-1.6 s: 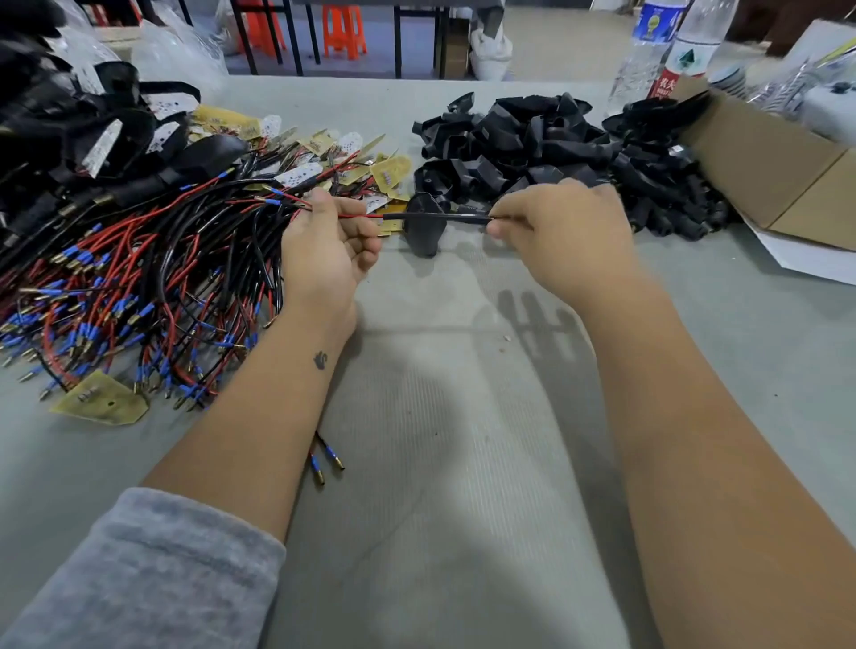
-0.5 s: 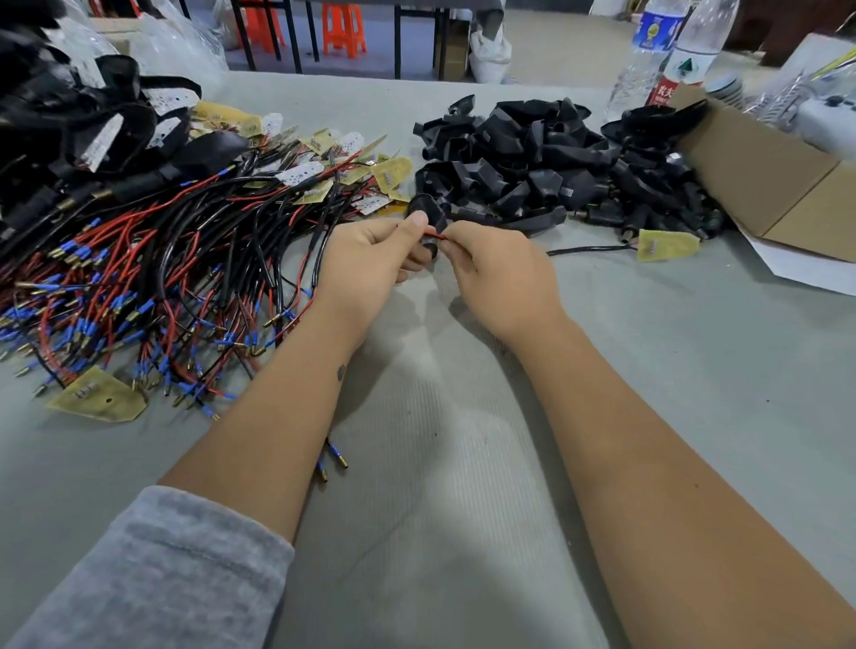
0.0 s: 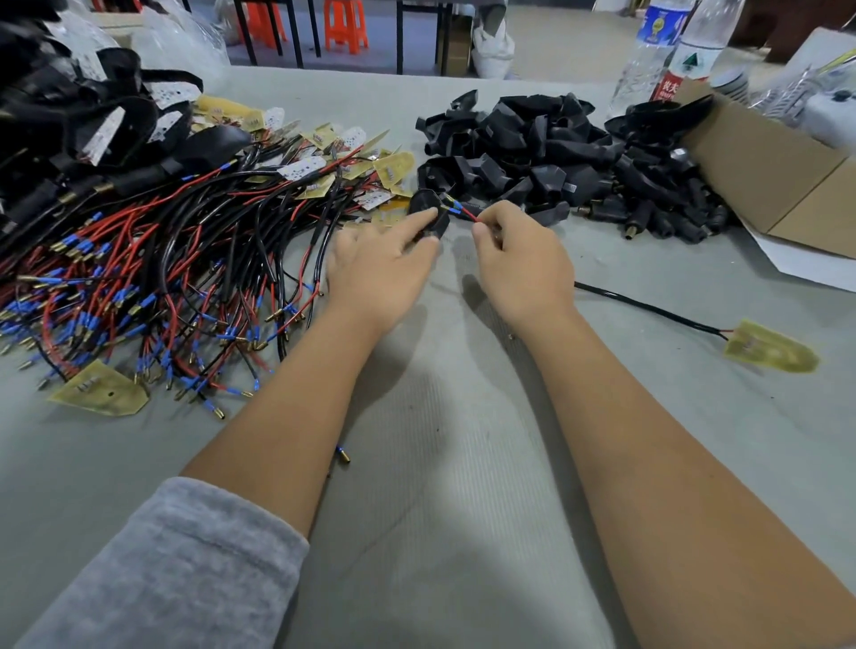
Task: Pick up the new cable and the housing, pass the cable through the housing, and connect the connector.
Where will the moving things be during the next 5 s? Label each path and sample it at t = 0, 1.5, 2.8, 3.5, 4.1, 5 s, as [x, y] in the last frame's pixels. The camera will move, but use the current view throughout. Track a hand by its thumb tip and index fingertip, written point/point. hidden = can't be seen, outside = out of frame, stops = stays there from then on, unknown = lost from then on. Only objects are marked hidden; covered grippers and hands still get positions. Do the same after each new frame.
black cable with red and black leads and LED board: [595, 290] [580, 287] [570, 288] [558, 288] [488, 260] [419, 214]
black teardrop-shaped lamp housing: [428, 214] [435, 241] [450, 238] [438, 231] [432, 244] [445, 236]
left hand: [430, 231]/[435, 204] [412, 255]/[417, 219] [431, 228]/[435, 215] [410, 201]/[437, 199] [407, 205]/[442, 214] [401, 200]/[430, 193]
right hand: [484, 217]/[477, 229] [454, 246]/[441, 253] [451, 229]/[448, 238] [447, 237]/[441, 237] [434, 236]/[429, 240] [458, 241]/[451, 236]

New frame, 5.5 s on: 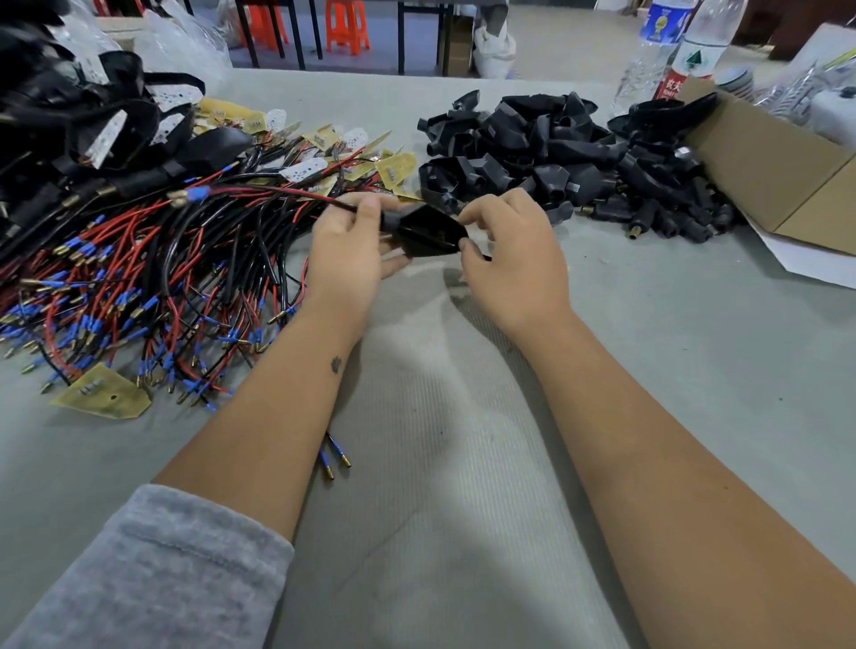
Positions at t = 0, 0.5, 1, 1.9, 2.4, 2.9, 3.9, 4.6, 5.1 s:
black cable with red and black leads and LED board: [381, 218] [390, 225] [324, 208] [328, 212] [319, 218] [318, 212] [314, 211] [318, 208] [273, 218]
black teardrop-shaped lamp housing: [427, 230] [398, 216] [444, 245] [446, 242] [448, 243] [431, 228] [458, 238] [462, 235] [465, 304]
left hand: [368, 199]/[398, 206] [334, 194]/[360, 202] [391, 207]/[413, 214] [397, 211]/[422, 214] [418, 220]/[430, 210] [405, 212]/[415, 198] [389, 207]/[397, 209] [365, 188]/[382, 192] [264, 191]/[269, 200]
right hand: [468, 237]/[462, 219] [481, 246]/[467, 249] [457, 238]/[453, 228] [480, 234]/[453, 220] [461, 233]/[472, 200] [459, 230]/[457, 223] [465, 230]/[464, 238] [473, 226]/[472, 235] [452, 300]/[464, 296]

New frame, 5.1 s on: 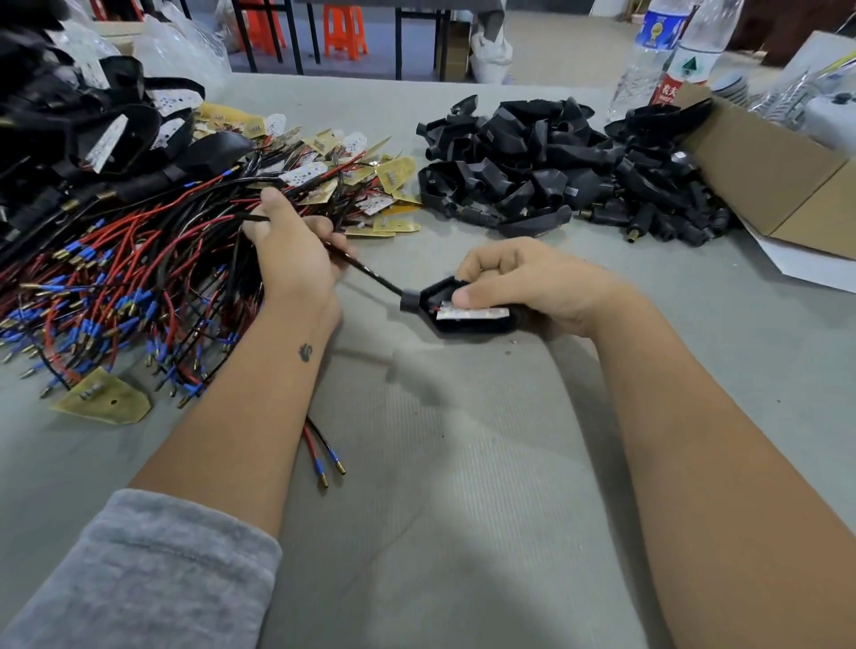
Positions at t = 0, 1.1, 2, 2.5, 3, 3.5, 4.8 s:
black cable with red and black leads and LED board: [274, 222] [500, 274] [465, 289] [404, 317] [411, 316] [412, 319] [413, 335]
black teardrop-shaped lamp housing: [465, 308] [393, 367] [396, 387] [428, 464] [369, 490] stops
black cylindrical connector with threaded tip: [477, 215] [477, 215] [477, 215] [469, 228] [463, 238] [476, 217] [495, 212]
left hand: [265, 196]/[269, 204] [393, 211]/[386, 200] [342, 201]/[361, 205] [410, 228]/[423, 242] [395, 228]/[406, 225] [386, 234]/[398, 214] [434, 232]/[441, 239]
right hand: [452, 303]/[465, 300] [500, 218]/[491, 229] [416, 239]/[409, 269] [455, 238]/[448, 225] [471, 245]/[481, 245] [466, 228]/[475, 222] [490, 196]/[491, 197]

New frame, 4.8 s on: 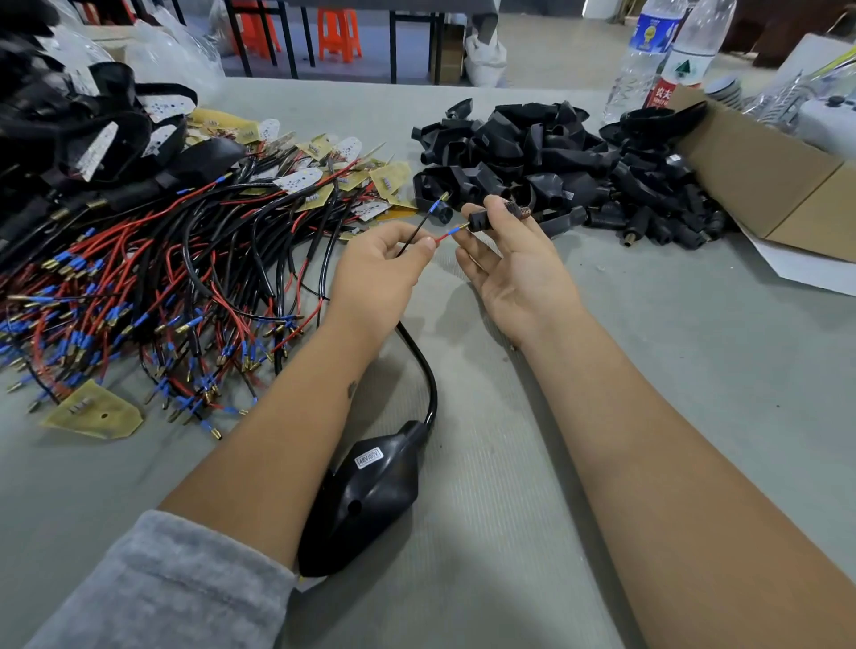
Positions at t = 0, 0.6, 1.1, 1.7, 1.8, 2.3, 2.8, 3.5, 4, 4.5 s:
black cable with red and black leads and LED board: [411, 343] [412, 343] [418, 340] [435, 341] [435, 342] [439, 336] [440, 333] [485, 331] [478, 334] [475, 332]
black teardrop-shaped lamp housing: [361, 498] [362, 496] [364, 498] [365, 500] [366, 500] [365, 499] [363, 498] [379, 490] stops
black cylindrical connector with threaded tip: [492, 218] [467, 227] [449, 235] [476, 225] [475, 225] [456, 235] [465, 231] [479, 226] [465, 229] [457, 227]
left hand: [430, 238]/[438, 246] [421, 245]/[428, 248] [406, 258]/[414, 239] [423, 263]/[411, 250] [421, 263]/[408, 245] [423, 251]/[416, 236] [368, 207]/[385, 191] [419, 237]/[428, 234] [427, 245]/[439, 245] [421, 240]/[417, 243]
right hand: [487, 201]/[488, 203] [452, 218]/[455, 216] [436, 234]/[439, 225] [465, 213]/[465, 206] [461, 216]/[462, 211] [478, 210]/[453, 213] [478, 212]/[464, 204] [502, 214]/[478, 207] [493, 212]/[466, 208] [484, 206]/[457, 205]

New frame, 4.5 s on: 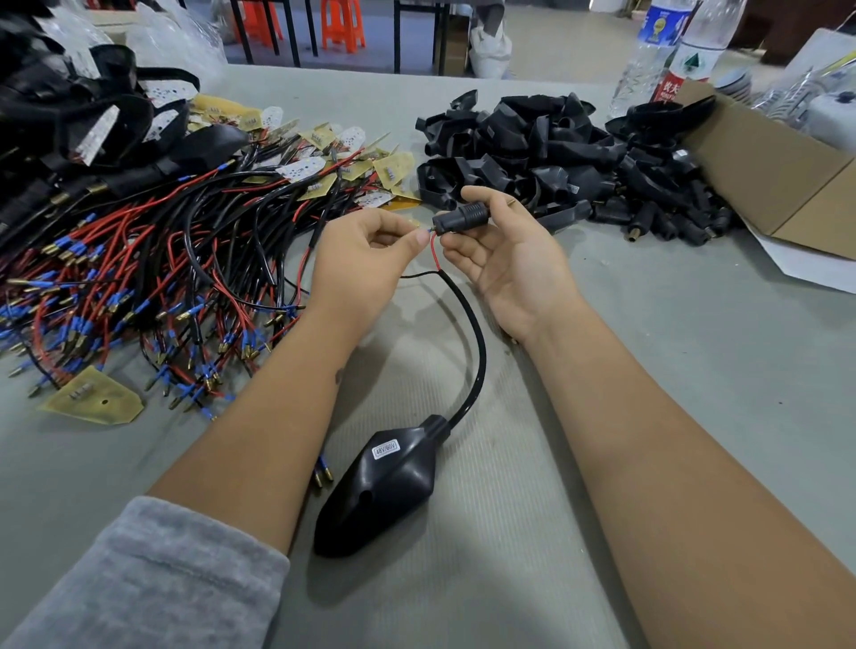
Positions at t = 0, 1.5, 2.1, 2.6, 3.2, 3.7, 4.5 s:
black cable with red and black leads and LED board: [477, 325] [468, 325] [468, 326] [476, 328] [464, 326] [460, 327] [460, 320]
left hand: [425, 231]/[421, 234] [414, 218]/[421, 232] [427, 222]/[430, 235] [423, 225]/[432, 240] [402, 218]/[414, 242] [412, 228]/[421, 239] [414, 223]/[422, 232]

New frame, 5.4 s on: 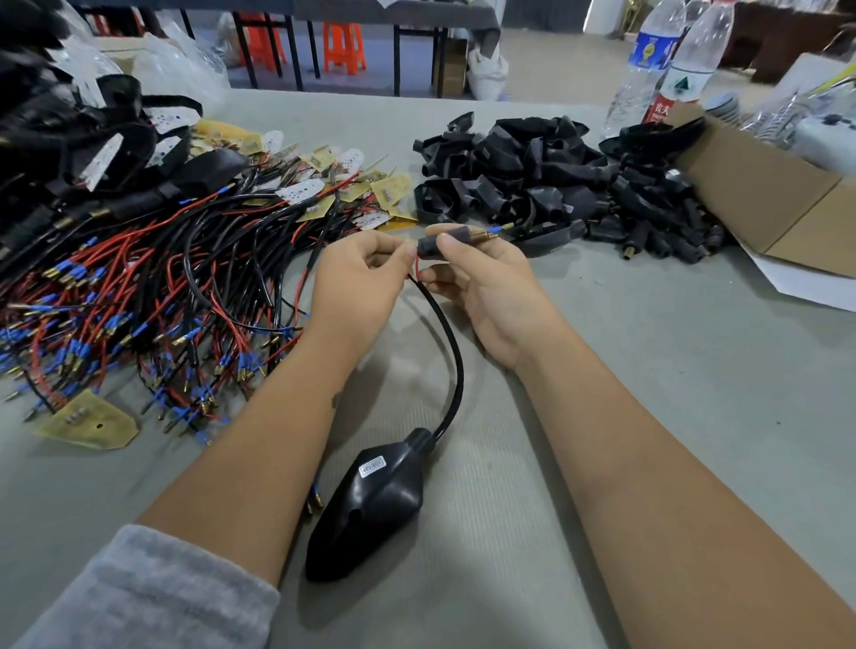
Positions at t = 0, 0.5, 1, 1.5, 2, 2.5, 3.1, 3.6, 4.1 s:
black cable with red and black leads and LED board: [452, 339] [454, 336] [397, 333] [404, 304] [408, 277] [434, 262] [461, 247] [491, 226] [518, 223]
black teardrop-shaped lamp housing: [366, 504] [366, 503] [402, 493] [373, 478] [367, 454] [381, 415] [411, 375] [426, 355] [419, 279]
black cylindrical connector with threaded tip: [445, 242] [455, 242] [488, 235] [483, 231] [478, 236] [495, 235] [489, 234] [476, 232] [540, 228]
left hand: [410, 241]/[417, 250] [427, 252]/[434, 257] [427, 254]/[429, 260] [423, 267]/[438, 265] [427, 257]/[438, 259] [422, 273]/[440, 290] [427, 276]/[448, 315] [437, 259]/[448, 297] [425, 246]/[438, 259]
right hand: [440, 238]/[428, 233] [449, 233]/[437, 237] [484, 215]/[467, 232] [483, 213]/[464, 229] [466, 223]/[457, 234] [497, 213]/[477, 223] [491, 209]/[467, 231] [478, 209]/[457, 227] [556, 210]/[529, 212]

